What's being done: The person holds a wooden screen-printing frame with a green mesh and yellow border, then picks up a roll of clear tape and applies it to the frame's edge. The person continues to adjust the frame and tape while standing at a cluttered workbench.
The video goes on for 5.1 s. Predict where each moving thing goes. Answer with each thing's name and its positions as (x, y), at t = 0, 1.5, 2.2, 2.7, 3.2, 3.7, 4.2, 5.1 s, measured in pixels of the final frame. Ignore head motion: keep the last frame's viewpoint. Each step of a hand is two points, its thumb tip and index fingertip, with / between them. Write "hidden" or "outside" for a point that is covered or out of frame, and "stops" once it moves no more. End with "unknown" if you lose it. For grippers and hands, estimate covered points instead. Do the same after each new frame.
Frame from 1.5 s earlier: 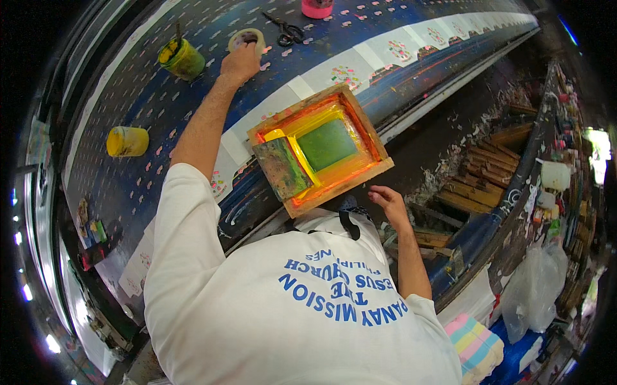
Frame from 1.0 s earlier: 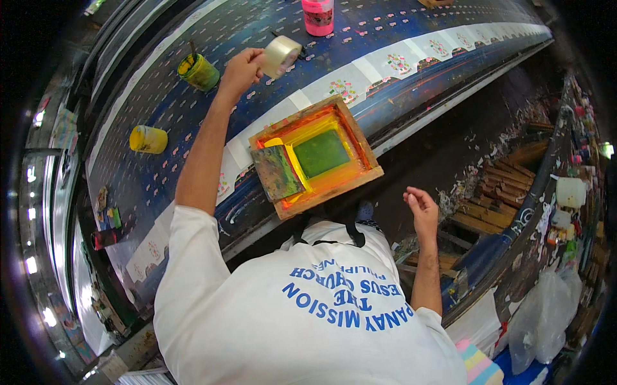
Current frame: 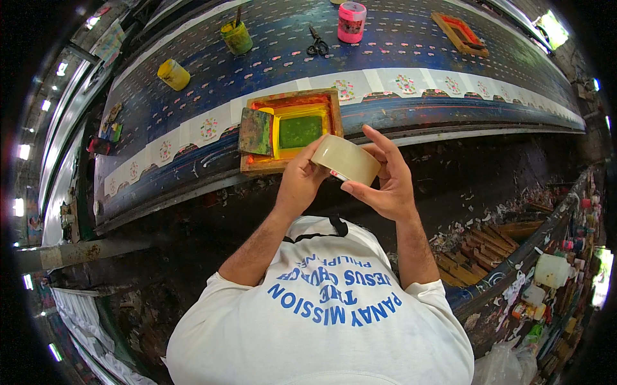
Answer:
roll of clear tape: (346, 161) (329, 161) (336, 164) (343, 161) (341, 174) (331, 176) (338, 180) (331, 188)
left hand: (335, 166)/(329, 137) (318, 149)/(312, 133) (323, 146)/(320, 132) (330, 148)/(330, 130) (333, 171)/(338, 165) (323, 155)/(322, 140) (331, 176)/(335, 173) (324, 181)/(328, 172)
right hand: (344, 188)/(364, 127) (324, 198)/(350, 160) (336, 189)/(354, 145) (356, 179)/(365, 144) (354, 180)/(349, 157) (354, 193)/(337, 176) (363, 182)/(349, 175) (351, 201)/(340, 184)

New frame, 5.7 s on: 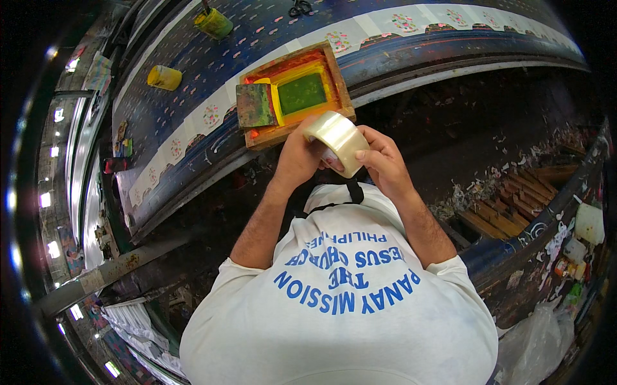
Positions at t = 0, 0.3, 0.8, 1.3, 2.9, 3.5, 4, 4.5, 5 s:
roll of clear tape: (336, 144) (335, 145) (345, 150) (340, 144) (348, 156) (342, 148) (348, 152) stops
left hand: (327, 139)/(331, 120) (319, 138)/(326, 114) (330, 139)/(341, 105) (333, 145)/(336, 122) (326, 145)/(337, 115) (327, 140)/(330, 113) (334, 140)/(338, 112) (335, 140)/(343, 118) (331, 139)/(340, 118)
right hand: (357, 154)/(340, 140) (352, 146)/(337, 141) (344, 141)/(336, 143) (359, 161)/(338, 131) (353, 149)/(335, 143) (357, 162)/(339, 150) (360, 163)/(342, 149) (356, 164)/(338, 148) (354, 160)/(337, 147)

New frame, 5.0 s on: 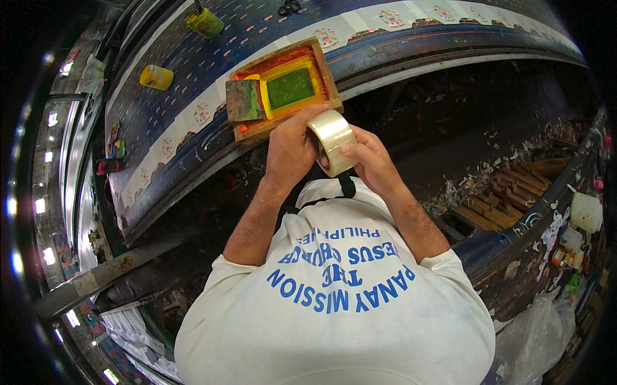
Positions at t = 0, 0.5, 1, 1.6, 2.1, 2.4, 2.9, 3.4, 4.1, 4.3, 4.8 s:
roll of clear tape: (333, 142) (330, 145) (331, 141) (336, 128) (334, 122) (335, 125) (335, 127) (337, 131) (334, 140) (337, 139) (342, 137)
left hand: (317, 128)/(326, 106) (323, 133)/(319, 113) (324, 127)/(320, 113) (319, 113)/(320, 99) (317, 108)/(319, 94) (319, 110)/(319, 96) (316, 112)/(321, 95) (318, 118)/(324, 97) (334, 128)/(328, 108) (333, 127)/(328, 106) (326, 122)/(327, 99)
right hand: (340, 147)/(323, 135) (331, 152)/(319, 134) (337, 153)/(318, 128) (345, 130)/(325, 117) (344, 132)/(323, 115) (343, 126)/(325, 116) (343, 126)/(325, 118) (347, 131)/(328, 120) (359, 138)/(322, 124) (362, 138)/(323, 124) (366, 127)/(331, 127)

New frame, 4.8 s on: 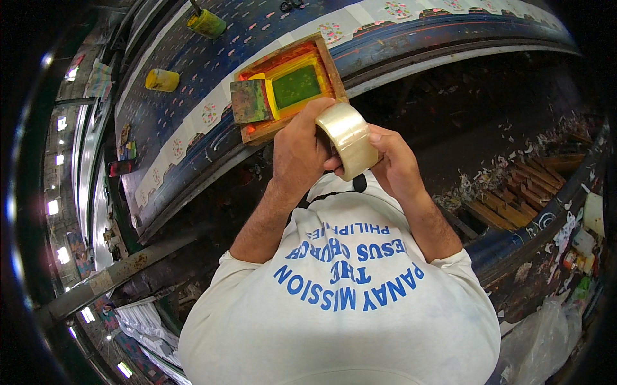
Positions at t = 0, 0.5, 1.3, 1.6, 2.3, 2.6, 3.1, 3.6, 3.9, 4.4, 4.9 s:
roll of clear tape: (347, 141) (346, 140) (338, 142) (338, 141) (335, 136) (334, 139) (335, 144) (333, 149) (332, 149) (330, 145) (328, 131)
left hand: (330, 125)/(331, 101) (333, 129)/(330, 100) (317, 137)/(325, 104) (312, 134)/(323, 98) (319, 125)/(325, 105) (320, 128)/(325, 108) (321, 133)/(325, 115) (322, 138)/(323, 118) (320, 137)/(322, 118) (318, 135)/(320, 107) (313, 129)/(308, 101)
right hand: (371, 131)/(336, 130) (372, 137)/(334, 132) (361, 143)/(341, 141) (359, 147)/(341, 140) (352, 145)/(332, 123) (350, 148)/(329, 127) (351, 157)/(330, 133) (347, 162)/(328, 139) (347, 162)/(330, 138) (349, 158)/(328, 133) (346, 153)/(341, 120)

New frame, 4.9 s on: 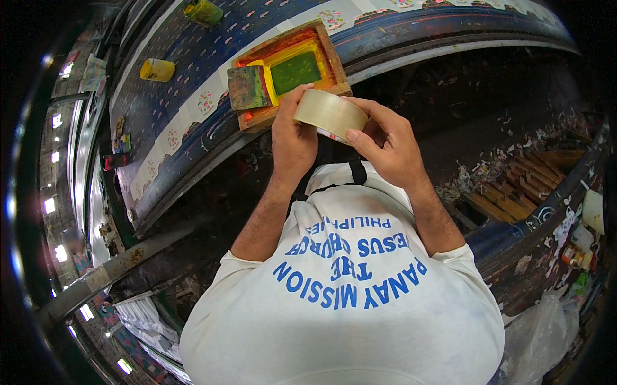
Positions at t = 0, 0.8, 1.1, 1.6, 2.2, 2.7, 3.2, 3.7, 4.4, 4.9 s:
roll of clear tape: (331, 116) (327, 107) (329, 104) (327, 107) (324, 111) (325, 111) (324, 112) (323, 113) (324, 117) (323, 119)
left hand: (314, 114)/(309, 86) (307, 106)/(303, 79) (310, 102)/(306, 76) (310, 103)/(304, 74) (312, 103)/(302, 78) (313, 103)/(303, 80) (311, 103)/(302, 79) (311, 108)/(301, 83) (312, 112)/(304, 86) (312, 114)/(302, 89)
right hand: (350, 138)/(344, 105) (349, 134)/(339, 95) (348, 130)/(341, 91) (353, 122)/(341, 99) (350, 128)/(339, 104) (351, 128)/(340, 104) (352, 128)/(339, 108) (351, 119)/(340, 108) (354, 119)/(342, 112) (354, 123)/(342, 115)

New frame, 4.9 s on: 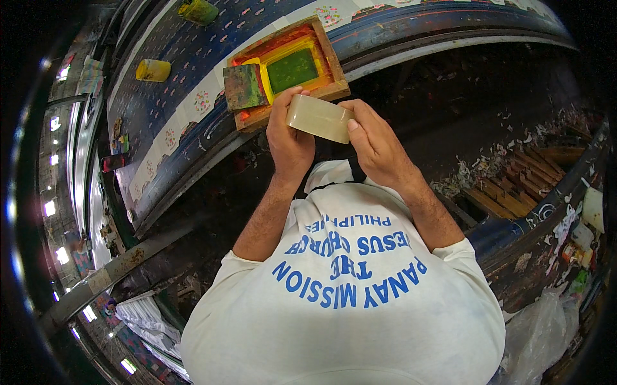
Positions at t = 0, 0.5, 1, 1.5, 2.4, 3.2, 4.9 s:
roll of clear tape: (320, 118) (319, 121) (320, 122) (322, 120) (325, 122) (323, 121) (339, 119)
left hand: (309, 113)/(298, 88) (306, 114)/(298, 89) (309, 114)/(301, 93) (310, 111)/(300, 87) (316, 114)/(304, 90) (312, 114)/(303, 91) (333, 122)/(318, 81)
right hand: (351, 123)/(339, 114) (351, 122)/(340, 118) (353, 122)/(340, 118) (356, 119)/(342, 116) (362, 117)/(345, 117) (359, 117)/(345, 118) (353, 153)/(350, 123)

